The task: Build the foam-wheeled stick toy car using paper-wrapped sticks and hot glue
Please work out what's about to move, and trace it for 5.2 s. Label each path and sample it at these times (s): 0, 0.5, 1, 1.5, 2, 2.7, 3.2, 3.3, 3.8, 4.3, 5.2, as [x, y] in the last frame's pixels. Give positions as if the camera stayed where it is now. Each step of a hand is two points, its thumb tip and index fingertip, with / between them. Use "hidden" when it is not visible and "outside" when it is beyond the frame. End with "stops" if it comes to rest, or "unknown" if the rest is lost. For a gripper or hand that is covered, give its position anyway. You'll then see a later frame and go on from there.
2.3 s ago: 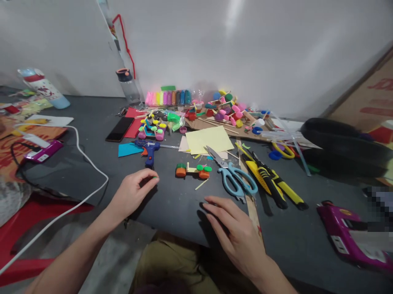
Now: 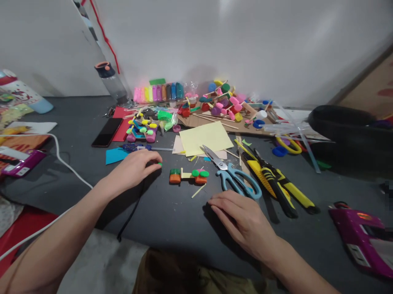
small green foam ball: [160, 163] [166, 194] [164, 191] stops
yellow paper sheet: [206, 138] [206, 138] [206, 138] [206, 138] [206, 138] [204, 139] [231, 105] [230, 115] [257, 167] [211, 197] [226, 217]
left hand: [162, 165]/[161, 166] [168, 195]/[167, 195] [164, 194]/[166, 189] [162, 183]/[162, 186] [162, 183]/[161, 179] [173, 197]/[180, 198] [175, 196]/[182, 192] [178, 189]/[181, 176] [238, 215]/[227, 201] [249, 239]/[243, 220] [247, 243]/[244, 232]
right hand: [215, 205]/[207, 206] [214, 208]/[207, 210] [215, 208]/[209, 209] [215, 208]/[209, 209] [232, 213]/[221, 207] [219, 134]/[222, 130] [262, 101]/[257, 109] [268, 109]/[265, 119] [300, 179]/[301, 180] [270, 233]/[260, 226] [242, 246]/[230, 251]

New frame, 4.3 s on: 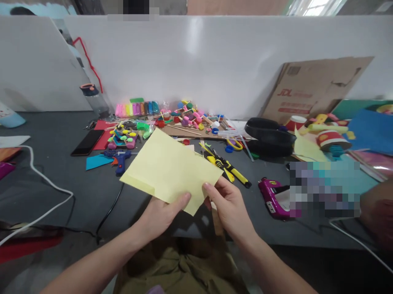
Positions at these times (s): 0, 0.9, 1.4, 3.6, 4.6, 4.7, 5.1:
yellow paper sheet: [171, 170] [182, 184] [179, 192] [194, 177] [192, 180] stops
light blue scissors: [191, 163] [191, 163] [196, 166] [226, 240] [220, 238] [219, 236] [218, 233]
left hand: [193, 192]/[194, 185] [191, 192]/[195, 194] [182, 200]/[186, 199] [193, 172]/[193, 178] [196, 192]/[193, 202] stops
right hand: [201, 182]/[201, 184] [192, 199]/[188, 210] [207, 177]/[205, 178] [237, 284]/[224, 257] [232, 280]/[226, 266] [230, 277]/[223, 261] [226, 270]/[226, 263]

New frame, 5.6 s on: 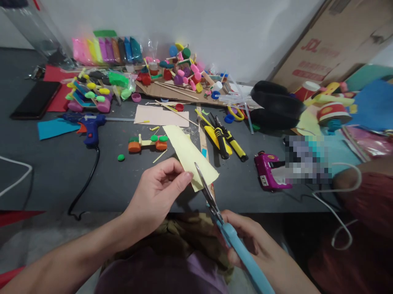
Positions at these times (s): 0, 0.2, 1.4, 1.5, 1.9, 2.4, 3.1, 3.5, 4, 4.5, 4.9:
yellow paper sheet: [190, 158] [190, 158] [192, 160] [192, 160] [192, 161] [186, 158] [184, 153] [183, 152] [179, 150] [182, 149] [179, 147]
light blue scissors: [223, 225] [222, 224] [219, 223] [219, 223] [219, 223] [218, 223] [216, 221] [215, 220] stops
left hand: [193, 173]/[189, 184] [192, 173]/[188, 184] [191, 173]/[187, 184] [191, 174]/[187, 185] [191, 175]/[189, 186] [189, 173]/[184, 187] [183, 166]/[181, 185] [185, 166]/[183, 183] [181, 160]/[180, 174] [182, 162]/[179, 179] [182, 164]/[179, 181]
right hand: [223, 255]/[225, 247] [220, 251]/[225, 249] [213, 241]/[222, 249] [212, 240]/[223, 249] [210, 240]/[224, 251] [209, 238]/[223, 251] [206, 238]/[216, 244] [204, 235]/[216, 243] [204, 234]/[214, 242] [203, 232]/[212, 239] [202, 232]/[214, 242]

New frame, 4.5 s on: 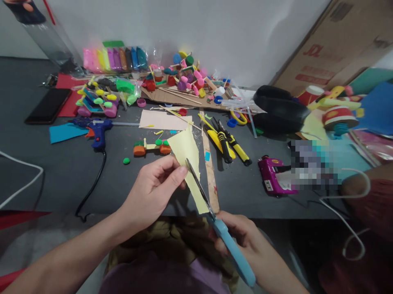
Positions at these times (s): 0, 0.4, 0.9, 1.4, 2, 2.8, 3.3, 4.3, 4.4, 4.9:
yellow paper sheet: [186, 154] [183, 151] [184, 149] [186, 150] [180, 137] [182, 136] [175, 136] [187, 123] [185, 123] [194, 93]
light blue scissors: [217, 223] [217, 223] [218, 226] [220, 228] [218, 225] [217, 217] [212, 208] [243, 143] [242, 142] [217, 96]
yellow paper strip: hidden hidden hidden hidden hidden [204, 209] [201, 205] [194, 156] [193, 157] [194, 112]
left hand: [186, 167]/[183, 183] [186, 168]/[184, 184] [183, 163]/[181, 182] [184, 165]/[180, 186] [185, 159]/[184, 180] [185, 162]/[178, 188] [186, 162]/[175, 188] [185, 139]/[189, 147] [185, 140]/[188, 149] [195, 105]/[196, 111]
right hand: [207, 236]/[216, 244] [206, 236]/[217, 247] [207, 238]/[216, 245] [206, 237]/[217, 244] [205, 231]/[217, 237] [203, 229]/[215, 235] [200, 221]/[210, 229] [233, 148]/[221, 160] [230, 144]/[220, 155] [195, 104]/[201, 109]

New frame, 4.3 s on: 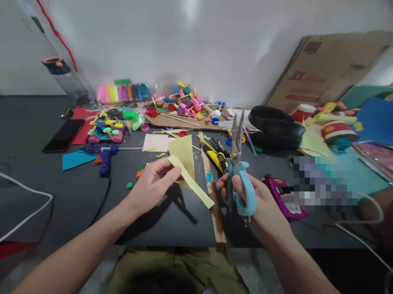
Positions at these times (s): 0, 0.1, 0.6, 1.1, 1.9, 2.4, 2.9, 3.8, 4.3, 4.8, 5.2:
yellow paper sheet: [184, 153] [182, 153] [190, 124] [190, 138] stops
light blue scissors: [238, 169] [237, 168] [210, 126] [205, 140] [200, 155] [231, 142] [212, 157] [190, 175] stops
yellow paper strip: [192, 183] [191, 184] [191, 139] [167, 154] [182, 174] [180, 154] [175, 155] [134, 133] stops
left hand: [183, 167]/[187, 174] [183, 168]/[187, 176] [191, 134]/[193, 138] [169, 140]/[164, 141] [183, 177]/[177, 183] [194, 179]/[194, 169] [184, 165]/[184, 170] [156, 152]/[156, 151] [154, 153]/[154, 155] stops
right hand: [228, 175]/[220, 184] [225, 171]/[218, 179] [191, 134]/[197, 135] [190, 153]/[197, 153] [177, 168]/[188, 170] [204, 152]/[208, 151] [183, 165]/[190, 169] [182, 187]/[192, 187] [182, 187]/[193, 187] [184, 183]/[191, 190] [187, 181]/[194, 191]

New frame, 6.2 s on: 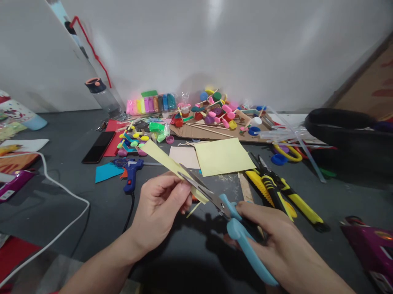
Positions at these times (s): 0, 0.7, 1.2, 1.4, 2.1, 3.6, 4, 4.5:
yellow paper strip: [173, 167] [178, 170] [179, 173] [180, 173] [182, 175] [191, 188] [191, 189] [194, 191]
left hand: [190, 181]/[193, 201] [181, 172]/[185, 188] [183, 175]/[186, 190] [183, 176]/[186, 193] [182, 172]/[186, 186] [182, 174]/[187, 186] [183, 175]/[189, 188] [182, 176]/[187, 192]
right hand: [221, 228]/[232, 236] [226, 222]/[231, 235] [223, 221]/[232, 234] [225, 220]/[231, 234] [224, 220]/[231, 235] [224, 220]/[238, 234] [225, 218]/[235, 233] [229, 219]/[236, 234]

